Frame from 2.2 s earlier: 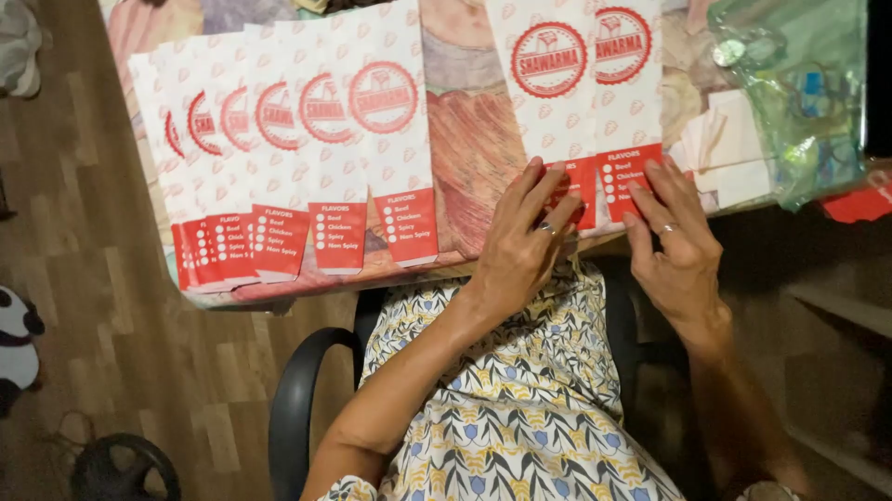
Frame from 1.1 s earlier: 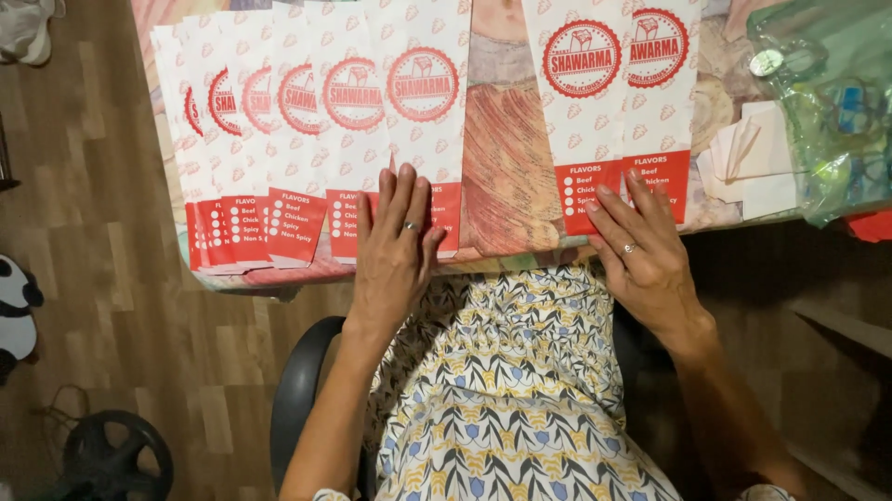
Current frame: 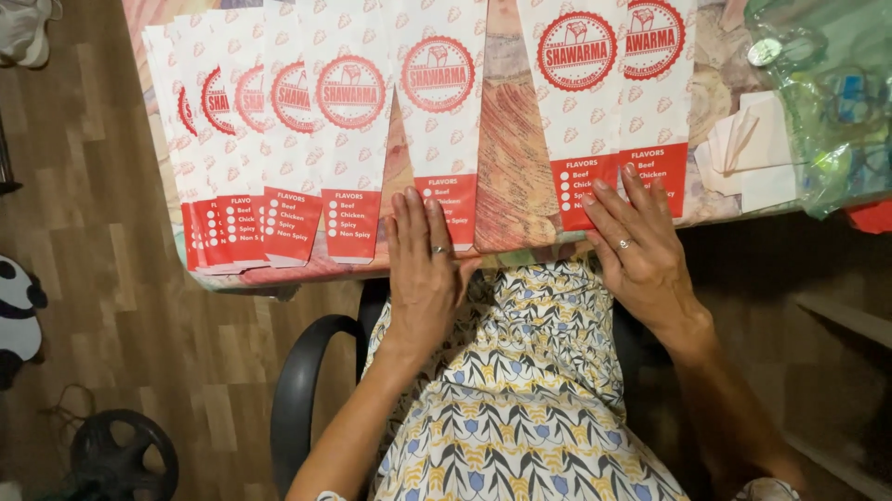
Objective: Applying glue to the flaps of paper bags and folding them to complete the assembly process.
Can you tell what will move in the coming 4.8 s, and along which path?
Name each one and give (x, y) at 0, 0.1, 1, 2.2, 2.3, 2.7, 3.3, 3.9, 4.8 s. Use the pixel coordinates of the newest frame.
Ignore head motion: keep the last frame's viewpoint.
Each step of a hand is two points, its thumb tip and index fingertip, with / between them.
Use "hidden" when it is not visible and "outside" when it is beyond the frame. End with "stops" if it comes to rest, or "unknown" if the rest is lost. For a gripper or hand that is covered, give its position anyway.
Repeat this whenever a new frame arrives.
red and white shawarma paper bag: (440, 118) (454, 116) (523, 99) (521, 105) stops
red and white shawarma paper bag: (351, 132) (351, 132) (351, 132) (351, 132) (351, 132) (351, 132) (351, 132) (351, 132) (414, 121)
left hand: (483, 257)/(437, 200) (496, 253)/(453, 195) (530, 220)/(529, 181) (527, 238)/(523, 230) (528, 235)/(522, 229) (528, 227)/(518, 213) (516, 231)/(538, 198) (526, 232)/(548, 200) (484, 216)/(415, 161)
right hand: (587, 230)/(581, 199) (587, 230)/(582, 200) (587, 232)/(585, 200) (540, 235)/(543, 230) (540, 233)/(542, 230) (541, 224)/(547, 222) (566, 232)/(560, 207) (593, 223)/(588, 204) (553, 247)/(556, 209)

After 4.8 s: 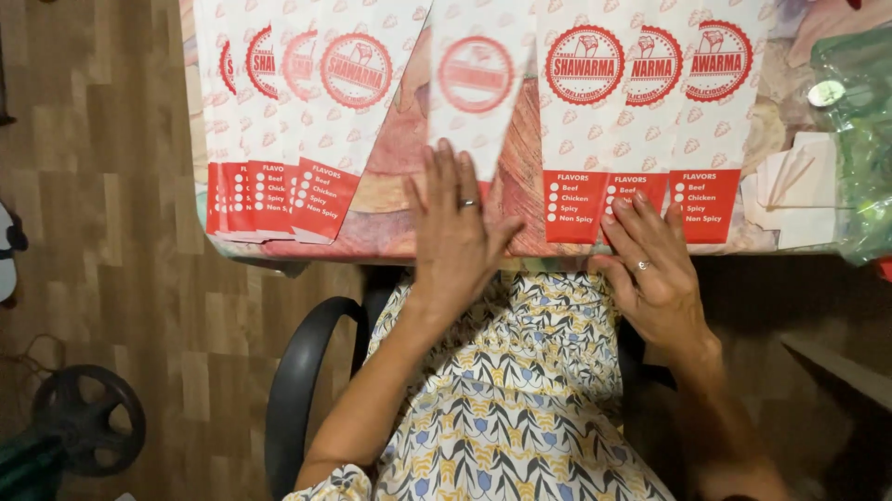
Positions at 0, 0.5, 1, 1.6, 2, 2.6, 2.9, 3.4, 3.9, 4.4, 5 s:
red and white shawarma paper bag: (470, 111) (516, 117) (511, 116) stops
red and white shawarma paper bag: (344, 111) (344, 111) (344, 111) (344, 111) (344, 111) (344, 111) (344, 111) (344, 111) (434, 139) (440, 139) (441, 131)
shawarma paper bag with faded logo: (290, 109) (290, 109) (290, 109) (290, 109) (290, 109) (290, 109) (290, 109) (290, 109) (315, 133) (323, 139) (336, 150)
left hand: (528, 218)/(465, 153) (506, 209)/(506, 170) (526, 255)/(525, 217) (521, 253)/(520, 229) (511, 250)/(508, 242) (493, 235)/(510, 219) (491, 241)/(510, 213) (434, 227)/(459, 200) (449, 212)/(408, 173) (427, 206)/(388, 165) (417, 183)/(406, 162)
right hand: (593, 259)/(603, 221) (586, 257)/(597, 213) (549, 252)/(553, 214) (519, 255)/(516, 227) (522, 250)/(524, 239) (531, 234)/(525, 226) (573, 227)/(568, 200) (530, 239)/(520, 219) (504, 252)/(498, 229) stops

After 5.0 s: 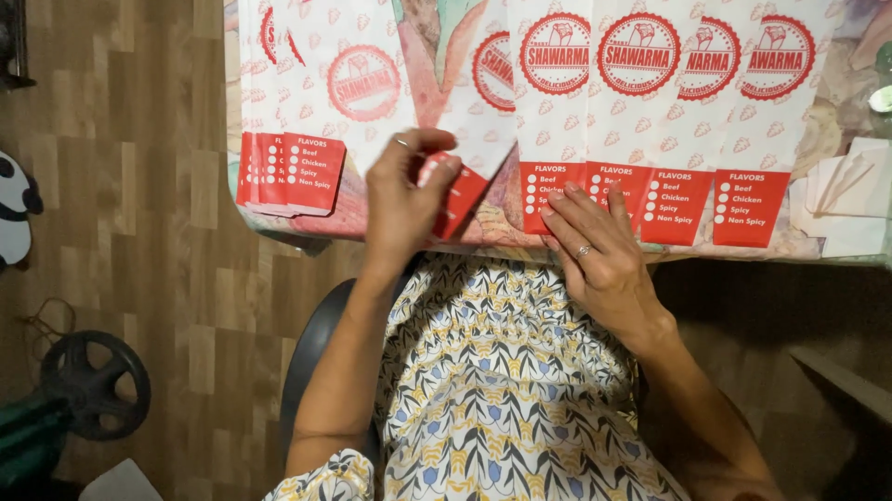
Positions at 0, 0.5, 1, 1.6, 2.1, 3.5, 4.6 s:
red and white shawarma paper bag: (485, 111) (464, 81) (479, 108) (492, 106) stops
shawarma paper bag with faded logo: (375, 121) (375, 121) (375, 121) (375, 121) (375, 121) (375, 121) (410, 103)
left hand: (458, 163)/(449, 141) (468, 218)/(440, 118) (467, 189)/(462, 136) (504, 188)/(482, 138) (488, 249)/(487, 231) (489, 221)/(479, 215) (444, 201)/(437, 156)
right hand: (543, 238)/(539, 214) (544, 238)/(539, 215) (545, 239)/(539, 214) (546, 238)/(542, 210) (490, 252)/(490, 233) (500, 224)/(500, 222) (511, 220)/(479, 196)

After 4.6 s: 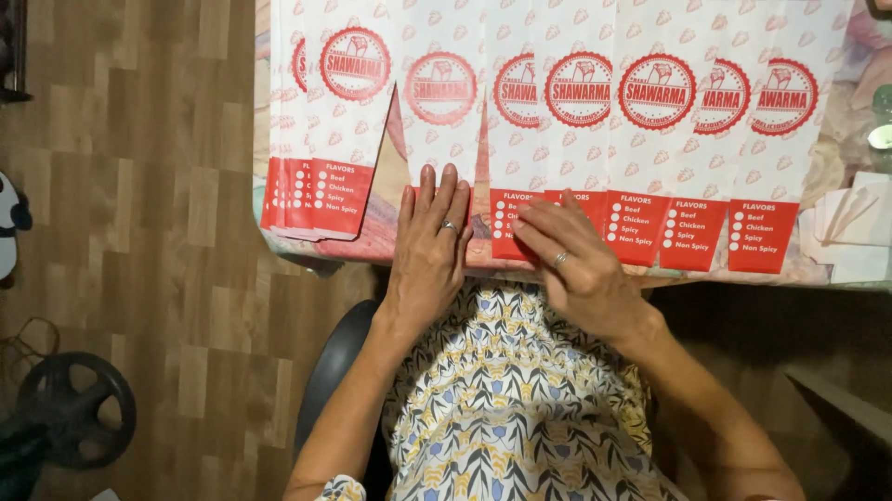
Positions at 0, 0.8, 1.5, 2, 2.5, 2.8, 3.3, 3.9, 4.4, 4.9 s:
shawarma paper bag with faded logo: (440, 132) (447, 125) (443, 123) (440, 125) (435, 125) (426, 131) (426, 157) stops
red and white shawarma paper bag: (348, 107) (348, 107) (348, 107) (348, 107) (348, 107) (348, 107) (343, 110) (321, 122) (312, 128) (274, 126)
left hand: (473, 227)/(468, 183) (477, 223)/(479, 182) (455, 259)/(452, 242) (449, 255)/(446, 246) (457, 242)/(446, 232) (409, 238)/(429, 227) (350, 206)/(345, 181) (312, 187)/(318, 188) (292, 188)/(299, 182) (328, 203)/(275, 159)
right hand: (541, 246)/(511, 223) (520, 204)/(512, 174) (457, 264)/(456, 246) (461, 262)/(463, 253) (461, 245)/(463, 243) (463, 245)/(457, 238) (466, 248)/(458, 239) stops

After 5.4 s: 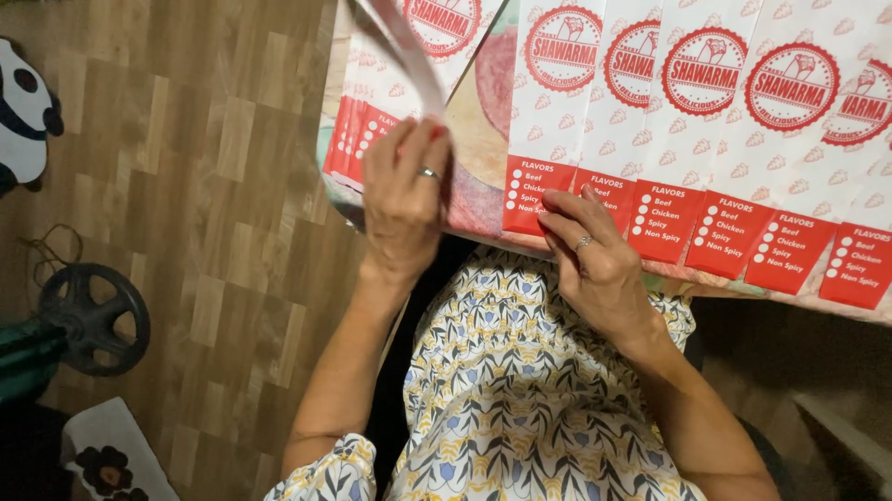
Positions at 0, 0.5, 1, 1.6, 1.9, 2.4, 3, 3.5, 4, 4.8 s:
red and white shawarma paper bag: (411, 63) (529, 97) (530, 96) (519, 96) (500, 89) stops
red and white shawarma paper bag: hidden (394, 66) (374, 72) (374, 72) (374, 72) (374, 72) (374, 72) (374, 72) (372, 67) (402, 69)
left hand: (451, 147)/(442, 132) (429, 140)/(432, 102) (472, 163)/(467, 119) (504, 203)/(493, 159) (510, 190)/(487, 148) (477, 230)/(476, 208) (460, 216)/(463, 207) (471, 205)/(466, 195) (416, 165)/(373, 133) (406, 151)/(394, 142)
right hand: (551, 233)/(542, 211) (554, 236)/(538, 211) (551, 234)/(537, 210) (550, 234)/(529, 215) (549, 231)/(528, 212) (493, 234)/(490, 215) (472, 224)/(479, 216) (485, 208)/(488, 210) (483, 213)/(473, 206) (473, 218)/(468, 209)

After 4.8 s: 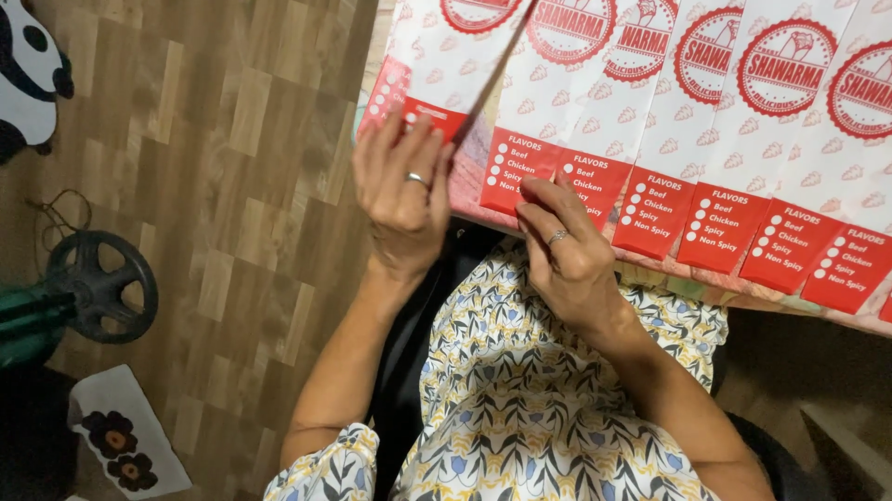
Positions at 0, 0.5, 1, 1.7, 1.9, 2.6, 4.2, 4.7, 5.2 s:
red and white shawarma paper bag: (459, 50) (488, 55) (472, 56) (454, 54) (451, 55) (453, 58) outside stops
left hand: (454, 141)/(443, 131) (463, 199)/(454, 165) (443, 202)/(448, 182) (433, 192)/(436, 187) (435, 188)/(438, 181) (440, 177)/(440, 170) (883, 318)/(845, 321) outside outside
right hand: (521, 217)/(516, 207) (522, 215)/(514, 207) (454, 204)/(456, 184) (444, 202)/(452, 195) (449, 199)/(457, 194) (462, 187)/(464, 187) outside unknown

